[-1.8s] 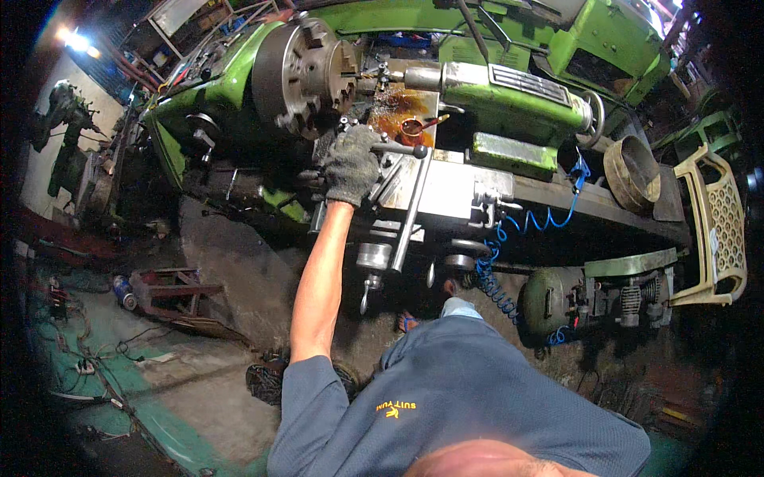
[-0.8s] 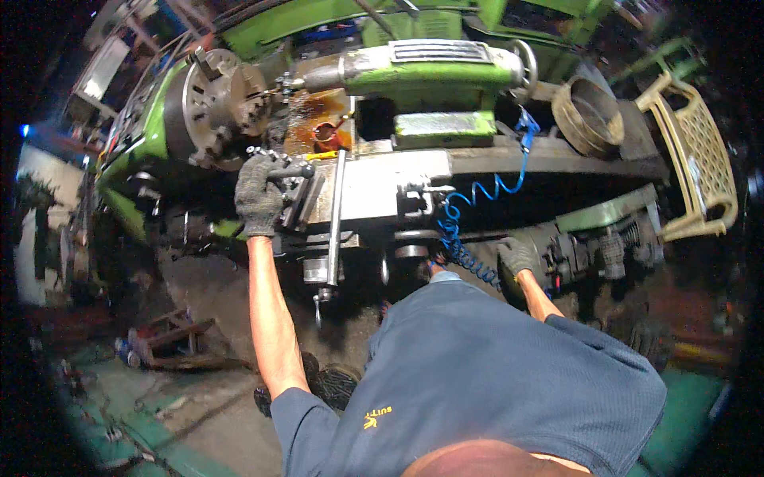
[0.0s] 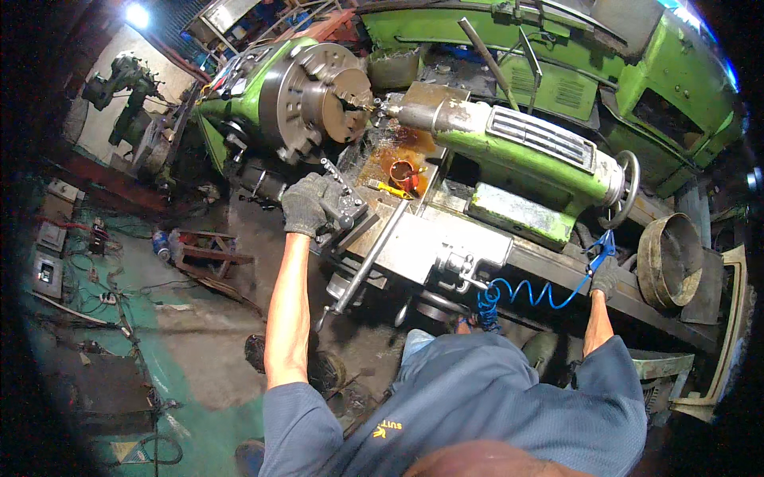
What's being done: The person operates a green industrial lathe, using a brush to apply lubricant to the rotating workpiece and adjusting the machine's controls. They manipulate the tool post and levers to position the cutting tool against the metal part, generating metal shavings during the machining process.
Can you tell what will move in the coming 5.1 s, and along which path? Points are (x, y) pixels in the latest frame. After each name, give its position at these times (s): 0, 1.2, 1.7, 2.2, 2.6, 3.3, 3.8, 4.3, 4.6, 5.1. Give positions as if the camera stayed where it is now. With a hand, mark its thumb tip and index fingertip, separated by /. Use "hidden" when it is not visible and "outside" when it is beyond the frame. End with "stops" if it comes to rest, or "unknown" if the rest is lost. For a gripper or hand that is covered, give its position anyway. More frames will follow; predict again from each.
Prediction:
left hand: (335, 189)/(328, 186) (329, 189)/(321, 190) (327, 187)/(321, 189) (326, 188)/(320, 190) (328, 188)/(322, 190) (329, 190)/(321, 190) (330, 193)/(323, 191) (332, 190)/(325, 188) (331, 191)/(328, 184) (347, 186)/(345, 187)
right hand: (607, 260)/(609, 264) (602, 259)/(605, 263) (603, 259)/(606, 263) (603, 260)/(607, 262) (603, 259)/(608, 261) (603, 259)/(609, 260) (605, 258)/(611, 258) (608, 258)/(614, 257) (613, 255)/(621, 253) (554, 258)/(559, 252)

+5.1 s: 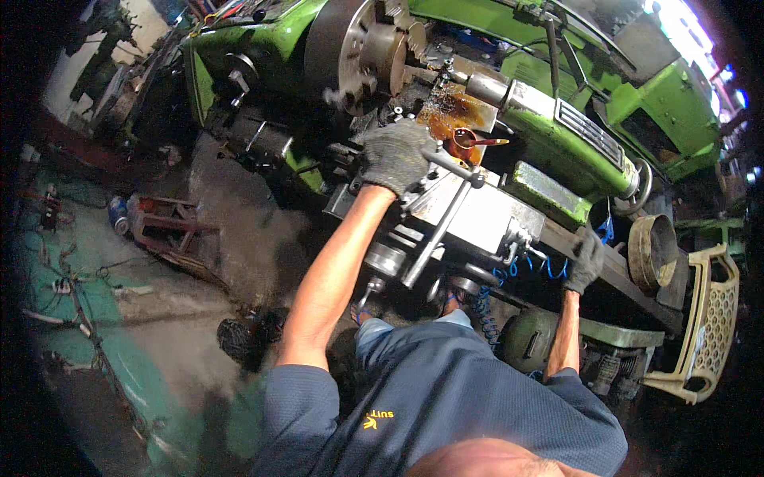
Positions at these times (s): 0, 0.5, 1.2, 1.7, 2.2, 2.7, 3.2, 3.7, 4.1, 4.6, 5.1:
left hand: (428, 143)/(421, 144) (438, 143)/(428, 143) (452, 156)/(444, 148) (317, 183)/(322, 182) (299, 180)/(305, 184) (307, 170)/(304, 174) stops
right hand: (589, 236)/(589, 232) (453, 176)/(460, 158) (467, 166)/(475, 156) (471, 189)/(483, 187) (471, 197)/(484, 199) stops

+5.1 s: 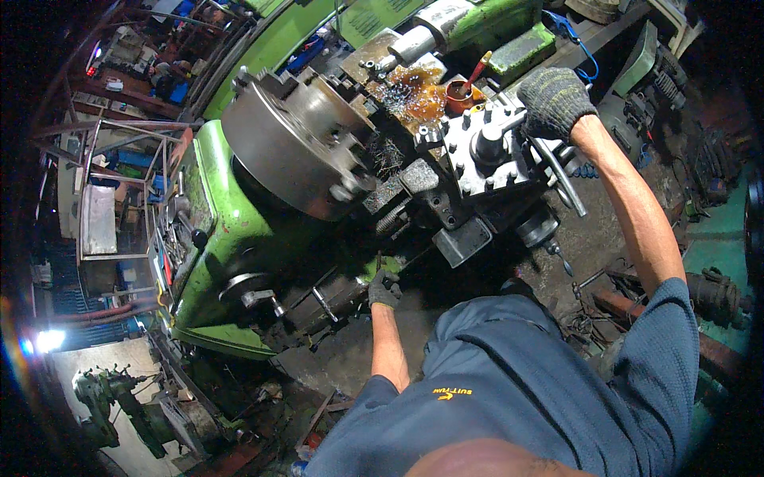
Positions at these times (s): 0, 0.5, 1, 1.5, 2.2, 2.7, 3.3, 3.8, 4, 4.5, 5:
thin bent metal lathe control lever: (380, 264) (379, 264) (380, 263) (380, 263) (379, 264) (388, 272) (399, 277) (399, 277) (397, 274) (407, 276) (407, 276)
left hand: (381, 268)/(387, 276) (381, 268)/(386, 276) (381, 269)/(387, 277) (381, 269)/(386, 276) (382, 269)/(387, 276) (409, 286)/(409, 289) (425, 290)/(426, 292) (427, 295)/(423, 300) (427, 294)/(422, 298) (439, 193)/(433, 188) (526, 85)/(514, 79)
right hand: (540, 111)/(543, 102) (540, 110)/(542, 102) (540, 112)/(542, 103) (539, 112)/(543, 102) (540, 111)/(543, 102) (543, 114)/(541, 102) (550, 115)/(547, 103) (544, 118)/(547, 107) (538, 115)/(540, 106) (519, 103)/(519, 99) (493, 110)/(502, 99)

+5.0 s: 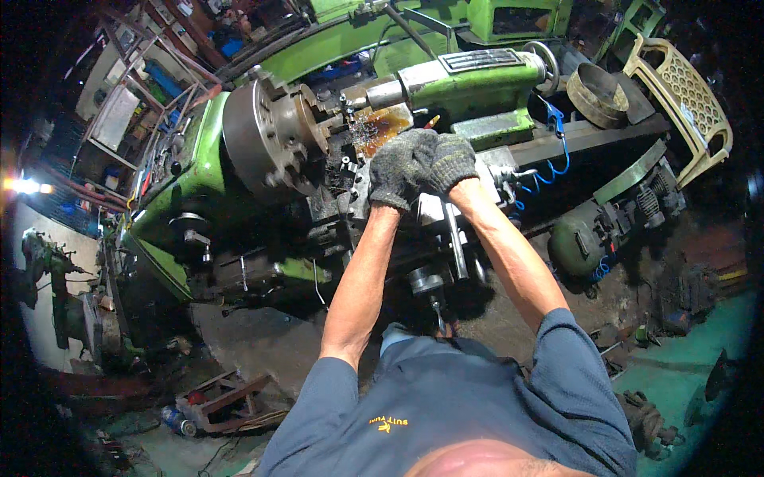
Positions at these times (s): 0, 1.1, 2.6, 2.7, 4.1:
left hand: (433, 146)/(430, 140) (418, 132)/(422, 129) (428, 142)/(432, 139) stops

